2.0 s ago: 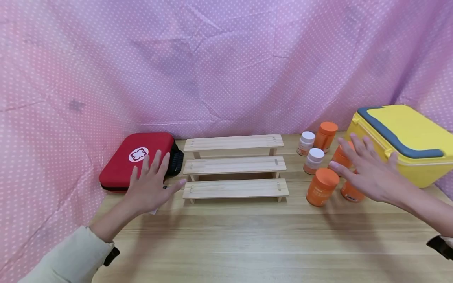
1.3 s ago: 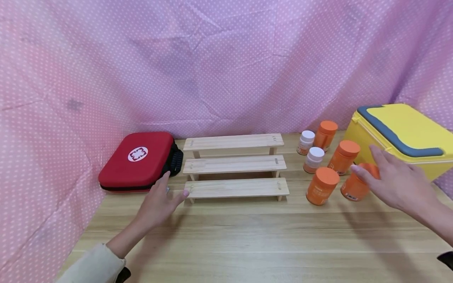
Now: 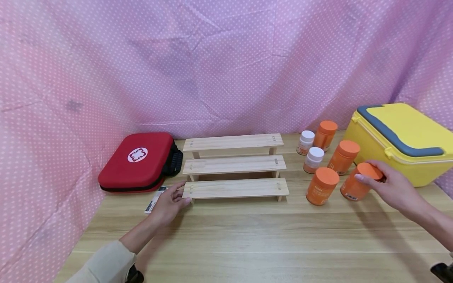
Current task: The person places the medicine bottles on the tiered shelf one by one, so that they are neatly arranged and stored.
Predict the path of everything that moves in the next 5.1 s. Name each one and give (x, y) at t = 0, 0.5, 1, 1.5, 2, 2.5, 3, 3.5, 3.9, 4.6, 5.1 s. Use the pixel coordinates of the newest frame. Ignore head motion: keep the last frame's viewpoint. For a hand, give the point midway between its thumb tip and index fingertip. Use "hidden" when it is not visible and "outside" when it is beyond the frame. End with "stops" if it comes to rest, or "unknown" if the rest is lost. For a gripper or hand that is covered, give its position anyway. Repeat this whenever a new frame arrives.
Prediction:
orange medicine bottle: (360, 182) (363, 178) (360, 126) (258, 110) (211, 127) stops
right hand: (361, 172) (365, 168) (362, 118) (252, 99) (200, 118) (200, 118) (247, 120) (328, 155) (335, 172) (326, 179) (327, 179)

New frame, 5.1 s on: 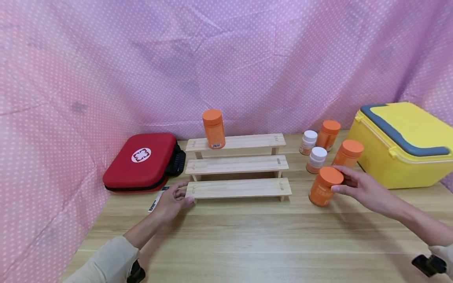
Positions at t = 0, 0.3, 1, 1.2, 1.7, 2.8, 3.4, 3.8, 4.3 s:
orange medicine bottle: (326, 186) (328, 175) (289, 131) (267, 124) (242, 128) stops
right hand: (330, 179) (334, 169) (293, 122) (268, 114) (239, 120) (297, 124) (343, 136) (352, 134) (349, 142)

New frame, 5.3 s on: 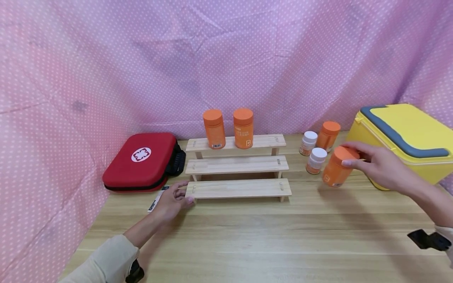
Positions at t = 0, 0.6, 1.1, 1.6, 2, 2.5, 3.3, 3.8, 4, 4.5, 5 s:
orange medicine bottle: (340, 166) (267, 156) (220, 151) (217, 154) stops
right hand: (342, 156) (266, 143) (211, 140) (207, 143) (206, 142) (233, 143) (328, 138) (321, 149) (318, 151) (317, 154) (315, 145)

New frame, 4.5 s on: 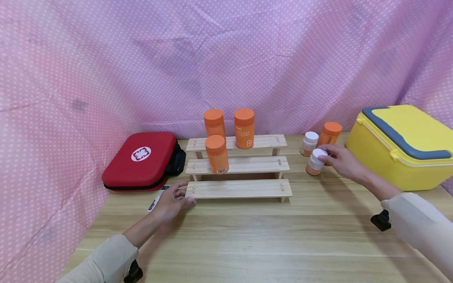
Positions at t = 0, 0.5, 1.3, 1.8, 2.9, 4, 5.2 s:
small white medicine bottle: (316, 162) (314, 154) (258, 154) (248, 156) stops
orange medicine bottle: (330, 134) (330, 134) (330, 134) (330, 134) (330, 134) (327, 138) (337, 145)
right hand: (318, 155) (317, 146) (258, 145) (245, 150) (329, 145) (335, 121) (340, 136)

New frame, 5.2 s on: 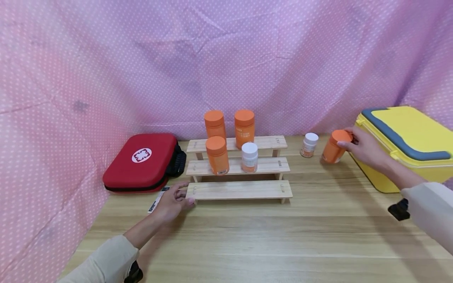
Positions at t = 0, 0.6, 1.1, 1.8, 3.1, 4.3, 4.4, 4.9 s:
orange medicine bottle: (336, 146) (332, 165) (284, 173) (223, 181) (220, 183) stops
right hand: (340, 137) (336, 156) (285, 163) (217, 174) (231, 175) (321, 138) (321, 133) (312, 134)

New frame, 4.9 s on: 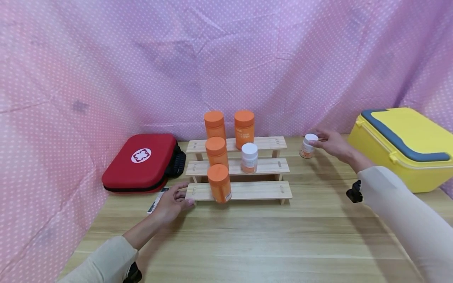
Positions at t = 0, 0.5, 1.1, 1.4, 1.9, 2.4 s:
small white medicine bottle: (309, 146) (309, 147) (312, 147) (322, 150) (326, 164) (287, 180)
right hand: (311, 135) (308, 140) (312, 140) (323, 145) (327, 158) (287, 172)

